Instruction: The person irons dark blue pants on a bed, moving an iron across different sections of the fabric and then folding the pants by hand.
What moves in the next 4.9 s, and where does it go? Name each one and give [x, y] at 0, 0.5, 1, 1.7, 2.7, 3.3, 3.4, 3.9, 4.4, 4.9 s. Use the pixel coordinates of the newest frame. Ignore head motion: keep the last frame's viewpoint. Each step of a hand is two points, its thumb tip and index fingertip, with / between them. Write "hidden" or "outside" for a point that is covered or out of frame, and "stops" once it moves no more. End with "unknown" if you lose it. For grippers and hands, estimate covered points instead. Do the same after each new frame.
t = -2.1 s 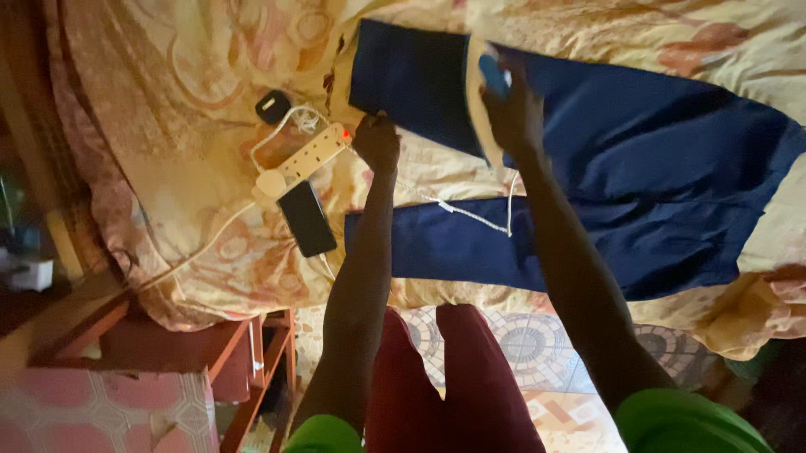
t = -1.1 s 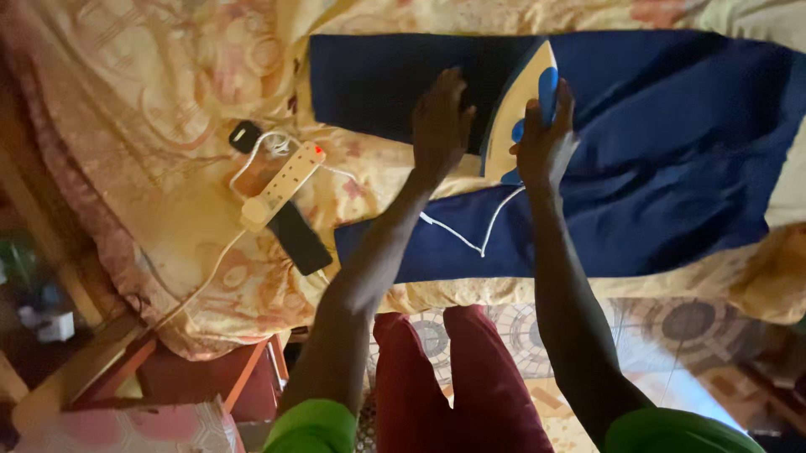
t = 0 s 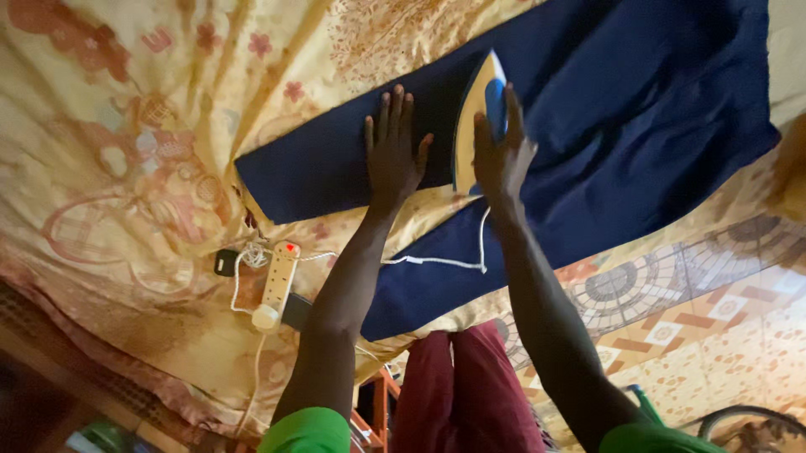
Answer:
white and blue clothes iron: [482, 126] [504, 120] [468, 136] [479, 110] [528, 115] [547, 96] [556, 74] [575, 66] [578, 55] [592, 90]
left hand: [430, 135]/[405, 95] [425, 132]/[403, 91] [421, 132]/[398, 93] [417, 127]/[394, 90] [478, 106]/[474, 62] [505, 79]/[521, 34] [503, 83]/[516, 36] [500, 84]/[509, 41] [503, 83]/[509, 38] [539, 97]/[559, 56]
right hand: [480, 112]/[511, 82] [542, 99]/[542, 77] [473, 117]/[492, 98] [482, 97]/[508, 74] [540, 97]/[565, 82] [559, 77]/[585, 62] [572, 50]/[596, 38] [597, 45]/[623, 32] [590, 30]/[628, 15] [618, 68]/[647, 63]

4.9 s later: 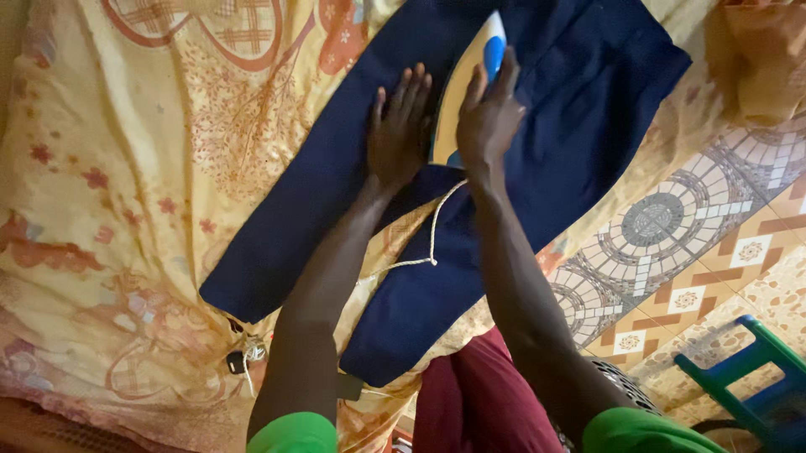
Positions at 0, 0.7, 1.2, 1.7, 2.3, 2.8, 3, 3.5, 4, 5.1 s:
white and blue clothes iron: [469, 93] [458, 98] [449, 77] [447, 77] [446, 108] [442, 73] [438, 66] [463, 103] [478, 94] [456, 130]
left hand: [426, 117]/[424, 75] [407, 100]/[400, 53] [421, 156]/[407, 120] [398, 153]/[366, 124] [412, 16]/[389, 10] [397, 11]/[390, 18] [395, 13]/[388, 20] [393, 15]/[384, 24] [389, 13]/[382, 21] outside
right hand: [482, 62]/[512, 44] [466, 73]/[496, 46] [457, 57]/[481, 29] [443, 59]/[469, 26] [452, 90]/[482, 63] [442, 52]/[469, 25] [432, 54]/[462, 24] [466, 88]/[498, 65] [493, 75]/[525, 62] [461, 113]/[492, 88]

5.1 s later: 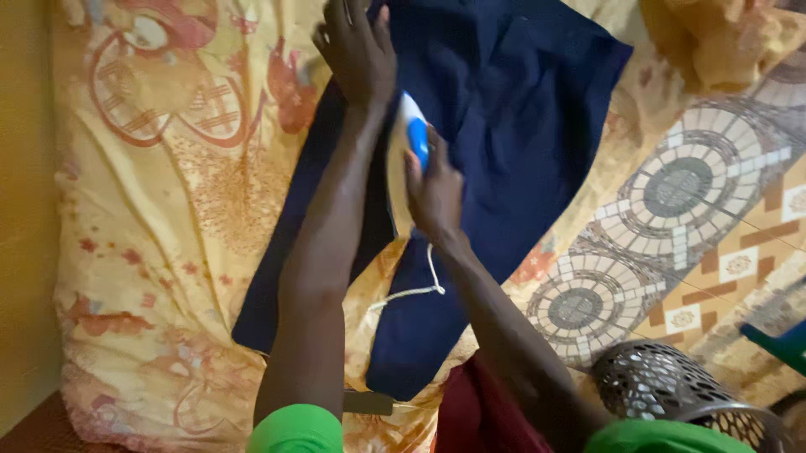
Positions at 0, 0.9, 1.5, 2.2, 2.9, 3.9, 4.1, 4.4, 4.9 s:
white and blue clothes iron: [408, 164] [497, 201] [508, 158] [494, 174] [520, 155] [478, 193] [480, 225] [471, 196] [497, 173]
left hand: [384, 10]/outside [437, 127]/[414, 94] [446, 144]/[434, 140] [450, 132]/[435, 122] [443, 139]/[427, 139] [426, 189]/[415, 196] [422, 189]/[415, 196] [432, 182]/[409, 181] [422, 178]/[410, 181]
right hand: [408, 148]/[429, 118] [496, 194]/[520, 175] [503, 143]/[528, 124] [483, 169]/[503, 141] [516, 143]/[546, 122] [465, 194]/[484, 171] [464, 228]/[477, 200] [461, 195]/[478, 172] [489, 161]/[513, 139]

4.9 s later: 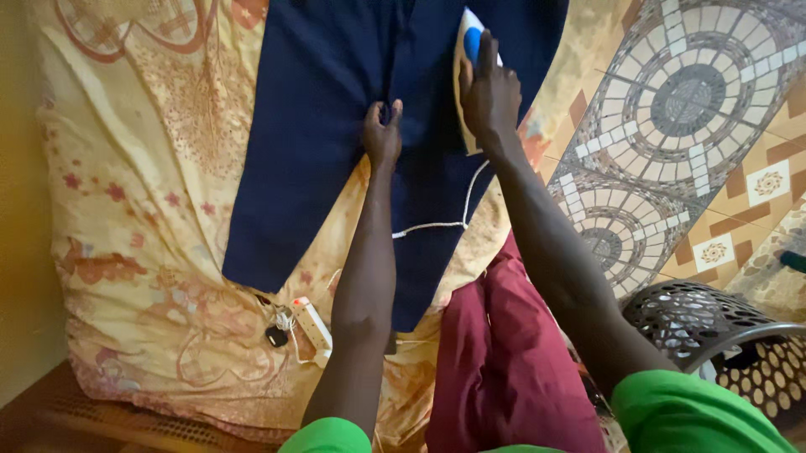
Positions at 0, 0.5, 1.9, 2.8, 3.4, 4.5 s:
white and blue clothes iron: [475, 76] [503, 55] [447, 151] [497, 99] [478, 65] [442, 143]
left hand: [399, 102]/[389, 109] [401, 104]/[390, 112] [386, 130]/[378, 126] [434, 104]/[449, 102] [428, 121]/[441, 121] [480, 229]/[462, 214]
right hand: [464, 62]/[488, 31] [491, 35]/[519, 5] [431, 155]/[447, 124] [492, 86]/[517, 58] [468, 55]/[491, 24] [442, 158]/[462, 146]

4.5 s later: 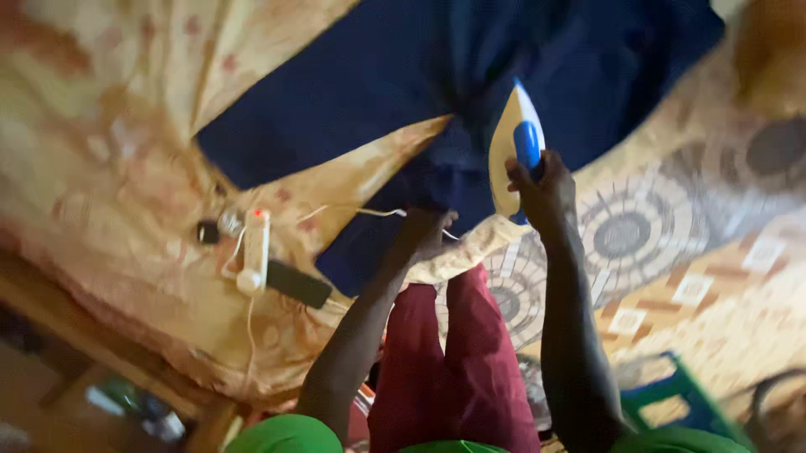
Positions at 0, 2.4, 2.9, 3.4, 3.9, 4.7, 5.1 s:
white and blue clothes iron: [518, 151] hidden hidden hidden [54, 297] stops
dark blue pants: [466, 94] [466, 94] [466, 94] [466, 94] [466, 94] [407, 138] [386, 167]
left hand: [463, 238]/[451, 218] [354, 190]/[327, 171] [358, 189]/[333, 171] [355, 194]/[334, 180] [414, 241]/[402, 230] [503, 151]/[496, 135] [503, 149]/[489, 124]
right hand: [507, 163]/[521, 164] [286, 80]/[280, 67] unknown

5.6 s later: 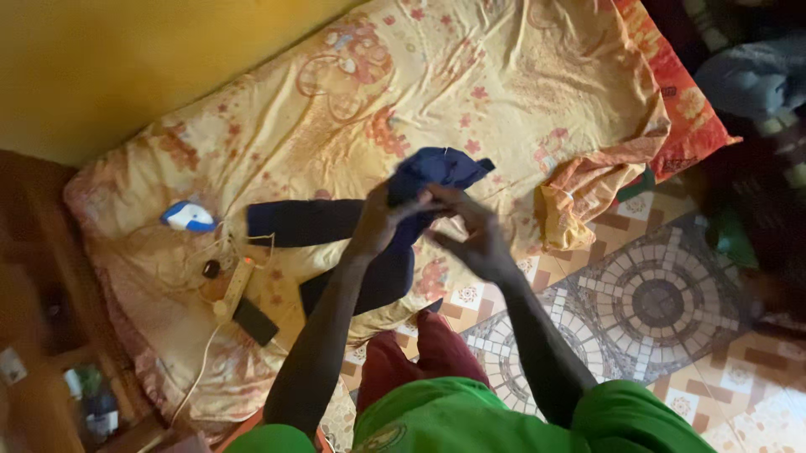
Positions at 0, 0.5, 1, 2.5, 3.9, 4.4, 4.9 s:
dark blue pants: [403, 208] [385, 168] [388, 140] [320, 156] [415, 192] [424, 200] [403, 215]
left hand: [430, 199]/[430, 188] [383, 147]/[392, 116] [373, 103]/[377, 83] [226, 98]/[221, 98] [414, 211]/[405, 198] [332, 327]/[340, 332] [365, 313]/[373, 315]
right hand: [432, 231]/[438, 188] [457, 136]/[431, 97] [472, 109]/[474, 119] [346, 131]/[362, 127] [572, 206]/[577, 203] [361, 278]/[359, 266] [352, 294]/[352, 268]

